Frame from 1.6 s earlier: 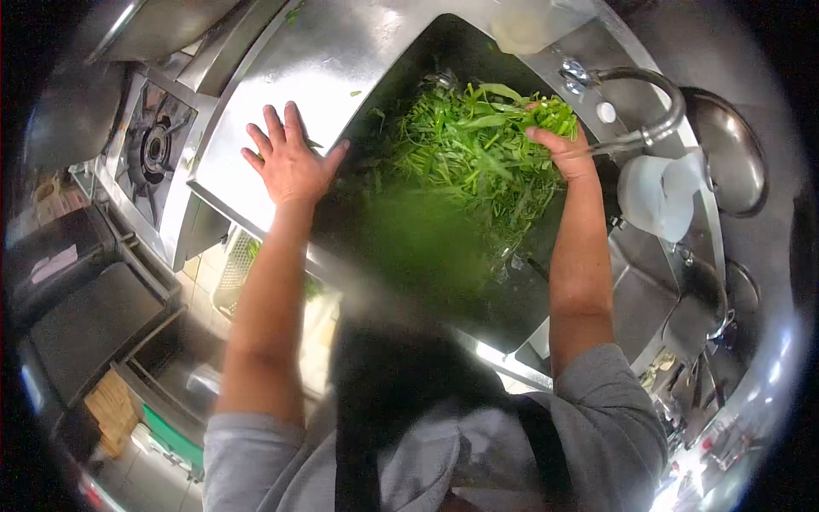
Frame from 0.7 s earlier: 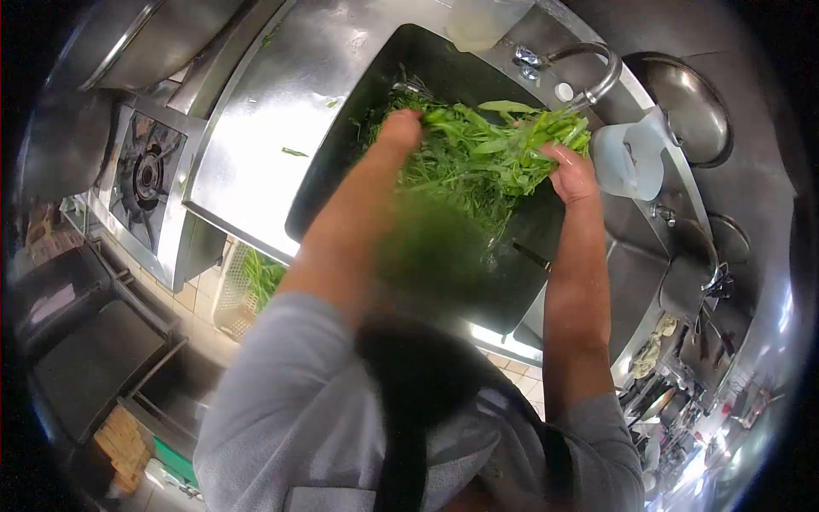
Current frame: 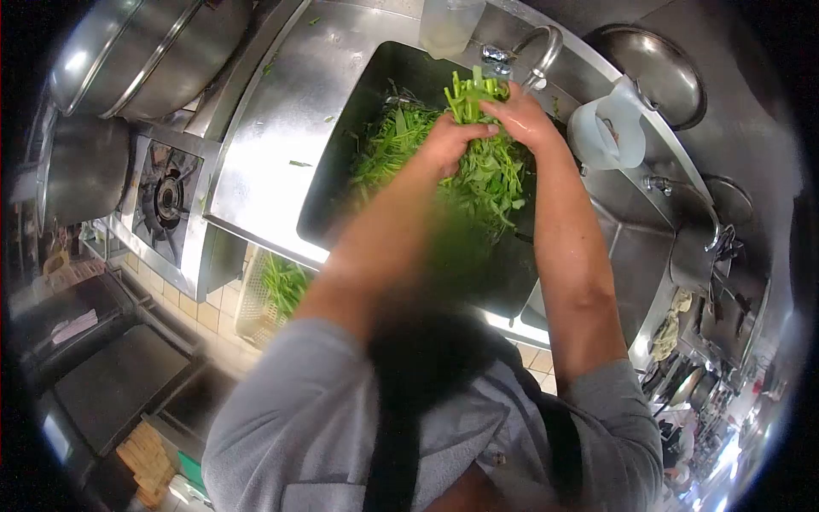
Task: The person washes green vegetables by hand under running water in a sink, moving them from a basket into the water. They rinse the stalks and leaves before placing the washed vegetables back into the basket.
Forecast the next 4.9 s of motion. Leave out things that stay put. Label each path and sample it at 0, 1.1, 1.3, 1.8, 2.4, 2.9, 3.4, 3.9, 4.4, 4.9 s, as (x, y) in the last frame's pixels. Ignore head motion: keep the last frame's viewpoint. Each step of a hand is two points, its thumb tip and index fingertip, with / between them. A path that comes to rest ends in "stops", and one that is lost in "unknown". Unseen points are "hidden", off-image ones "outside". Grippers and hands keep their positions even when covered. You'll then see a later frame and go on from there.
large bunch of leafy green stalks: (481, 134) (500, 147) (495, 154) (506, 172) (517, 179) (525, 176) (536, 179) (545, 181) (540, 188) (574, 226)
left hand: (492, 126)/(480, 113) (472, 102)/(504, 111) (495, 119)/(501, 119) (472, 139)/(456, 106) (493, 130)/(487, 106) (507, 141)/(503, 109) (522, 149)/(520, 121) (498, 120)/(491, 105) (538, 137)/(511, 120) (446, 165)/(425, 149)
right hand: (478, 116)/(482, 97) (517, 170)/(523, 144) (502, 177)/(509, 149) (531, 191)/(528, 161) (544, 201)/(538, 169) (544, 202)/(538, 171) (550, 197)/(546, 165) (567, 209)/(563, 176) (553, 214)/(553, 181) (584, 255)/(586, 221)

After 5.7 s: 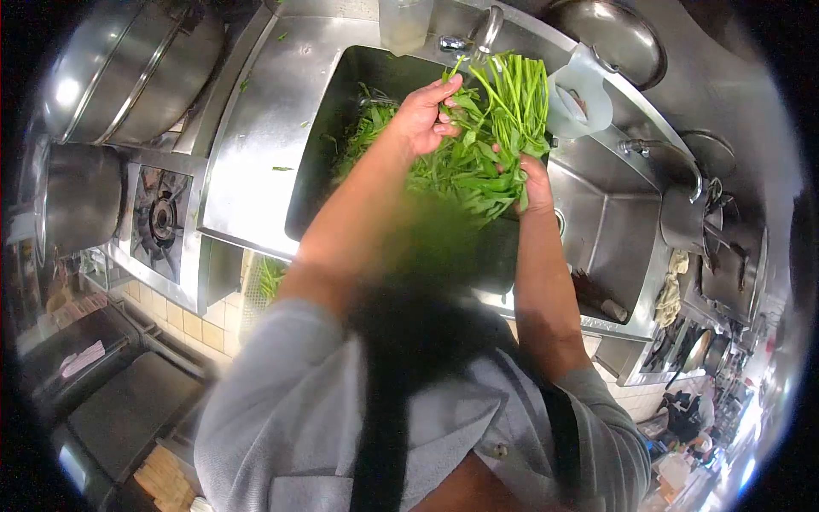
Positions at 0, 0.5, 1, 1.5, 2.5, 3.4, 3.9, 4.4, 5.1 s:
large bunch of leafy green stalks: (512, 134) (526, 145) (485, 136) (447, 122) (380, 109) (406, 133) (415, 139) (390, 124) (407, 104)
small bunch of leafy green stalks: hidden hidden hidden hidden hidden (445, 130) (446, 128) (471, 110) (470, 116)
left hand: (458, 73)/(453, 82) (466, 118)/(459, 113) (469, 107)/(469, 118) (456, 83)/(458, 77) (390, 69)/(381, 66) (418, 94)/(410, 89) (415, 93)/(410, 91) (402, 87)/(399, 82) (422, 62)/(415, 57)
right hand: (517, 152)/(500, 138) (537, 170)/(530, 147) (494, 160)/(499, 138) (479, 122)/(492, 108) (452, 109)/(449, 102) (447, 91)/(442, 91) (426, 111)/(429, 108) (470, 68)/(466, 69) (465, 73)/(461, 69)

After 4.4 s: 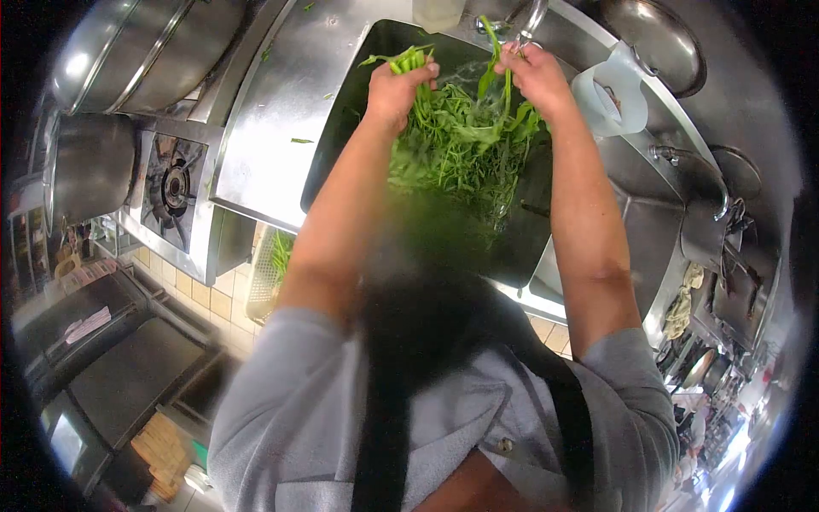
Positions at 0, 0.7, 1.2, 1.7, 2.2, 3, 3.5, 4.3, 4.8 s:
large bunch of leafy green stalks: (420, 102) (440, 83) (452, 101) (447, 103) (445, 105) (455, 113) (458, 119) (448, 98) (446, 101)
small bunch of leafy green stalks: (505, 96) (504, 101) (501, 114) (510, 120) (512, 122) (496, 116) (512, 128) (520, 125) (520, 125)
left hand: (435, 65)/(432, 59) (458, 41)/(451, 35) (456, 44)/(456, 41) (456, 53)/(459, 50) (446, 56)/(446, 52) (452, 62)/(452, 59) (461, 72)/(463, 71) (474, 66)/(469, 59) (470, 67)/(460, 64)
right hand: (508, 52)/(503, 52) (502, 57)/(497, 52) (466, 67)/(469, 65) (475, 71)/(473, 69) (511, 63)/(501, 64) (499, 65)/(492, 68) (468, 78)/(478, 76) (492, 71)/(492, 80) (487, 83)/(486, 78)

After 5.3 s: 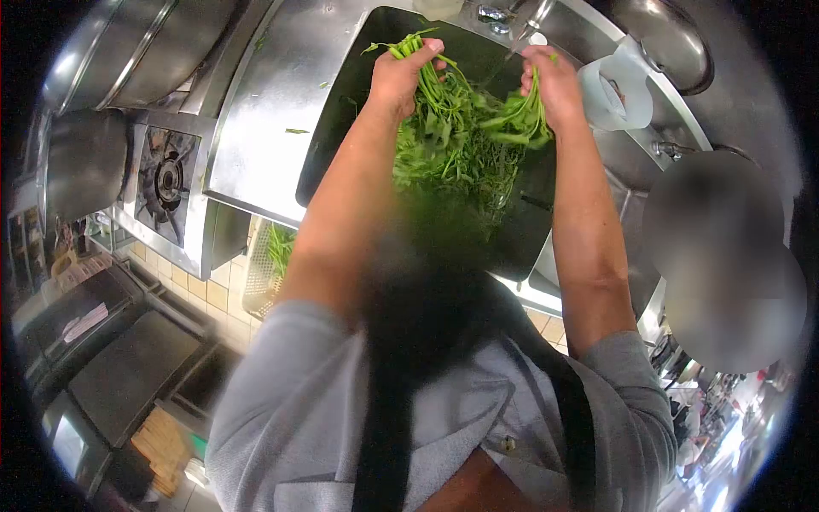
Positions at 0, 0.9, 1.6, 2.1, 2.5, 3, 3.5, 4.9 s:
large bunch of leafy green stalks: (435, 96) (453, 97) (458, 102) (458, 96) (452, 101) stops
small bunch of leafy green stalks: (529, 109) (501, 122) (506, 124) (511, 122) (504, 118) (519, 126) (499, 118) (501, 115)
left hand: (439, 44)/(437, 46) (466, 49)/(461, 49) (466, 49)/(457, 55) (475, 53)/(467, 51) (477, 53)/(466, 51) (462, 47)/(453, 49) (456, 52)/(451, 52) (466, 59)/(458, 53)
right hand: (528, 49)/(518, 54) (474, 74)/(472, 66) (471, 72)/(476, 66) (479, 72)/(480, 68) (489, 57)/(488, 54) (483, 69)/(484, 70) (507, 59)/(498, 60) (481, 61)/(480, 62)

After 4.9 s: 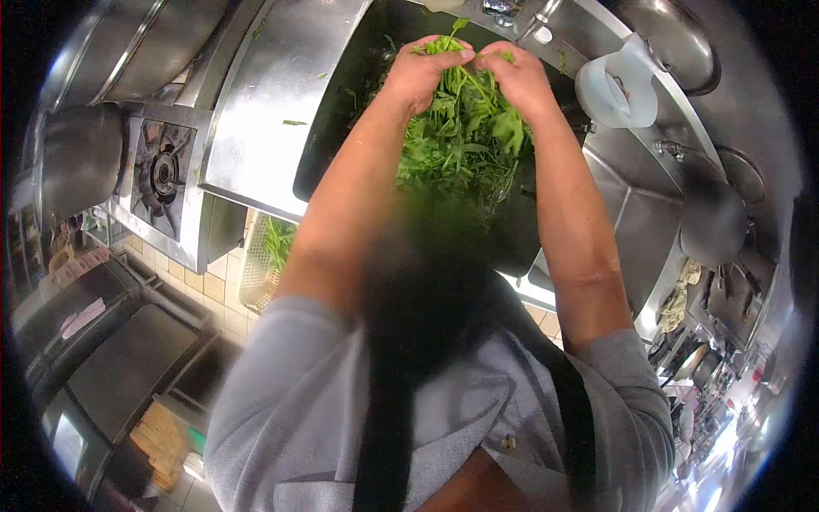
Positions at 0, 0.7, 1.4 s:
left hand: (470, 51)/(462, 45) (474, 46)/(469, 43) (452, 45)/(440, 36)
right hand: (485, 53)/(484, 54) (475, 58)/(481, 52) (487, 77)/(490, 69)

